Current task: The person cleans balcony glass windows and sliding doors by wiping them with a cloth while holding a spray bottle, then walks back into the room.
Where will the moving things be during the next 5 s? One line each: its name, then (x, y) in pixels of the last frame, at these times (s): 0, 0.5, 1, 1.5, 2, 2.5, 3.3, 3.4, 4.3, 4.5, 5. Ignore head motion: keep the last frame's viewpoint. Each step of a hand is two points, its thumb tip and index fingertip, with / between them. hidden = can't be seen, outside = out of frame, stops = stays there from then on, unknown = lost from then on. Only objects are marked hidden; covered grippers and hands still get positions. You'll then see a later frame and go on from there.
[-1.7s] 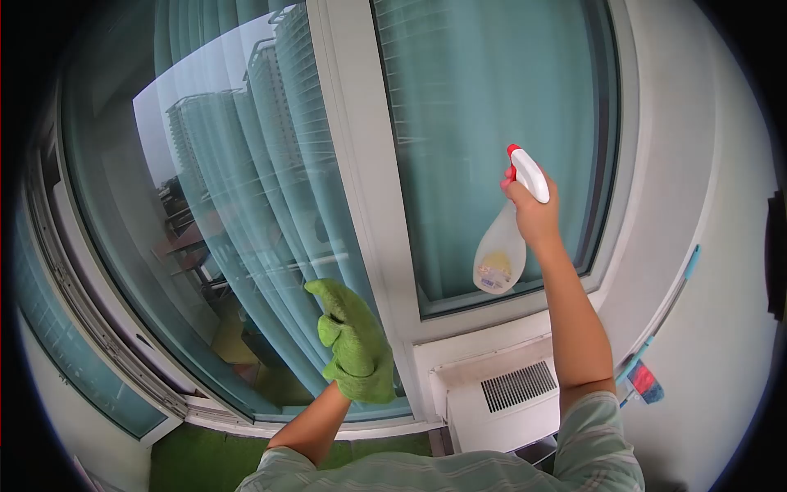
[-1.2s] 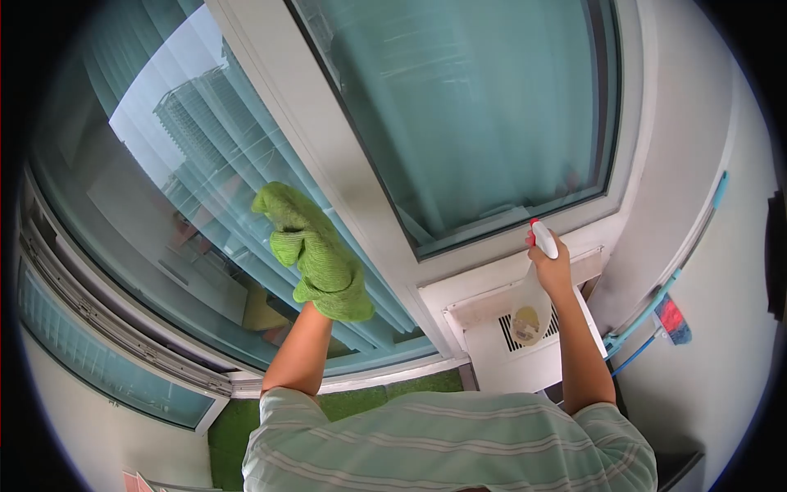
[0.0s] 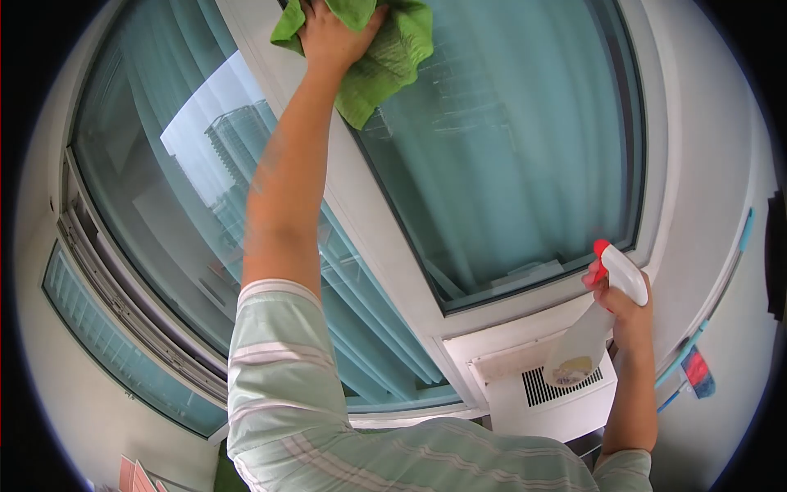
green cleaning cloth: (375, 52) (483, 281) (347, 38) (536, 262) outside (581, 253) (593, 21) (636, 105) (516, 28) (626, 156) (569, 215)
spray bottle with red nozzle: (593, 322) (615, 398) (614, 403) (624, 405) (634, 401) (644, 419) (666, 415) (670, 417) (654, 408) (650, 419) (640, 441)
left hand: (392, 18)/outside (481, 285)/(490, 256) outside (537, 266)/(555, 242) outside (580, 265)/(596, 241) (617, 33)/outside (645, 116)/(642, 81) (558, 10)/outside (633, 146)/(633, 113) (571, 221)/(583, 194)
right hand: (606, 291)/(596, 249) (625, 377)/(625, 349) (633, 380)/(639, 346) (636, 388)/(643, 356) (636, 385)/(641, 364) (646, 403)/(651, 383) (671, 399)/(678, 379) (676, 404)/(682, 385) (662, 398)/(666, 372) (656, 410)/(661, 385) (652, 427)/(658, 401)

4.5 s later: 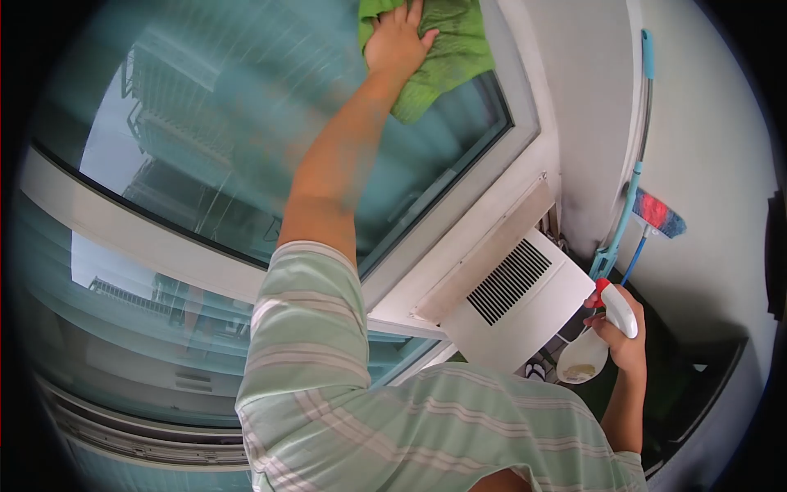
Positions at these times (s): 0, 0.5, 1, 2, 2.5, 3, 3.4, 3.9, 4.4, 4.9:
green cleaning cloth: (433, 47) (394, 149) (232, 181) (126, 142) (306, 247) (320, 280) (244, 440) (260, 459) (238, 472) (190, 426)
spray bottle with red nozzle: (595, 338) (594, 366) (542, 347) (396, 410) (469, 423) (469, 431) (306, 424) (318, 417) (387, 419) (306, 410)
left hand: (437, 31)/outside (399, 155)/(400, 118) (210, 131)/(175, 107) (104, 106)/(69, 114) (318, 236)/(286, 222) (334, 286)/(313, 269) (232, 427)/(223, 418) (251, 455)/(250, 445) (243, 462)/(237, 455) (165, 414)/(167, 411)
right hand: (599, 327)/(595, 293) (602, 348)/(599, 312) (545, 325)/(535, 284) outside/(314, 480) outside/(348, 471) (446, 409)/(432, 387) (282, 405)/(273, 383) (294, 396)/(292, 385) (370, 400)/(373, 395) (295, 399)/(293, 392)

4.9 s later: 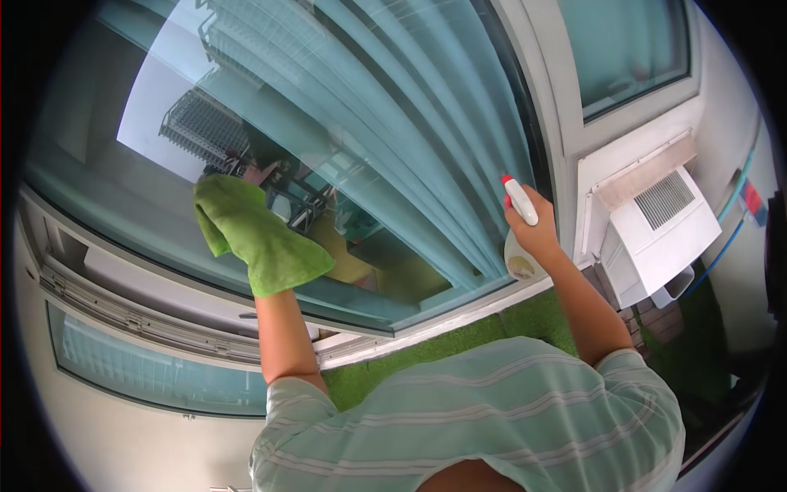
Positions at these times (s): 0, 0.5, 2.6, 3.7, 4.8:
green cleaning cloth: (258, 234) (357, 1) (235, 109) (294, 141) (232, 190)
spray bottle with red nozzle: (521, 234) (575, 286) (565, 264) (436, 343) (423, 368)
left hand: (219, 193)/(224, 192) outside (280, 33)/(241, 26) (309, 142)/(290, 116) (246, 177)/(223, 161)
right hand: (510, 211)/(509, 200) (581, 264)/(585, 244) (569, 240)/(569, 212) (443, 324)/(450, 300) (424, 350)/(425, 332)

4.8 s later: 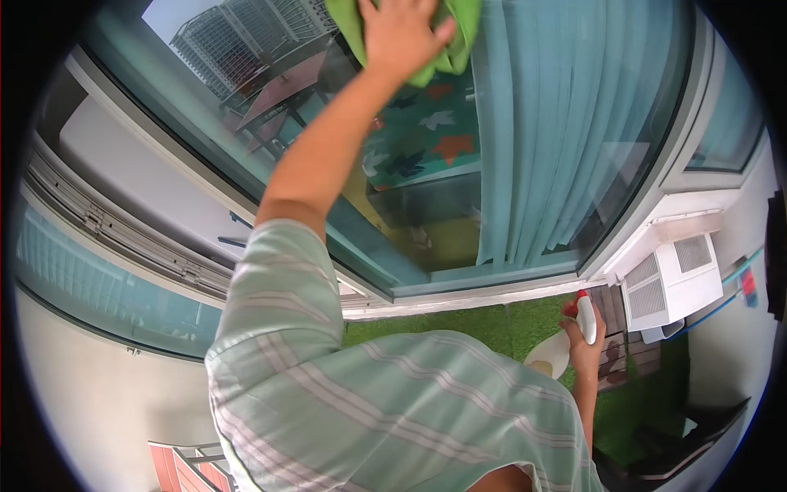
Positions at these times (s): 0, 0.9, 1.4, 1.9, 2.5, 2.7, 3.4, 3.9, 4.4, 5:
green cleaning cloth: (406, 31) (363, 181) (354, 221) (125, 17) (189, 21) hidden hidden outside outside hidden
spray bottle with red nozzle: (562, 343) (445, 335) (388, 327) (356, 302) (396, 296) (421, 282) (441, 284) (406, 299) (440, 278) (597, 213)

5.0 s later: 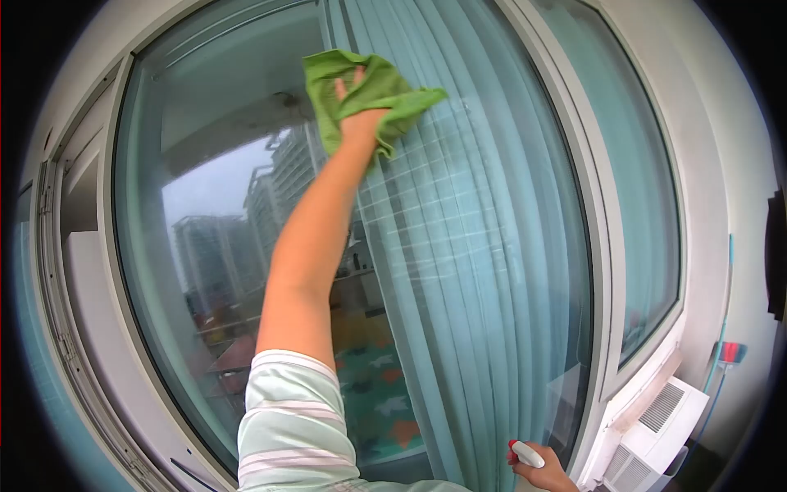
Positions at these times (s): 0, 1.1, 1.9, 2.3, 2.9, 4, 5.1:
green cleaning cloth: (366, 101) (572, 278) (370, 429) (259, 401) outside outside hidden
spray bottle with red nozzle: (523, 474) (558, 485) outside outside outside outside hidden
left hand: (405, 103)/(383, 75) (585, 298)/(586, 265) (372, 433)/(382, 407) (311, 415)/(308, 394) outside outside unknown
right hand: (516, 467)/(514, 451) (546, 485)/(543, 475) outside outside outside outside unknown

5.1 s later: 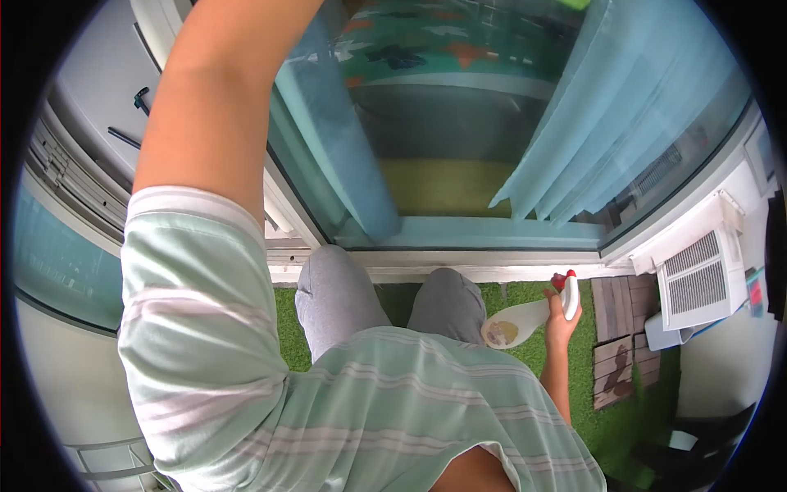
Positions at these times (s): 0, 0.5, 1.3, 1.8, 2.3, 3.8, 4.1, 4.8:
green cleaning cloth: hidden (516, 212) (588, 79) (372, 235) (324, 70) (497, 132) (519, 117) (577, 80)

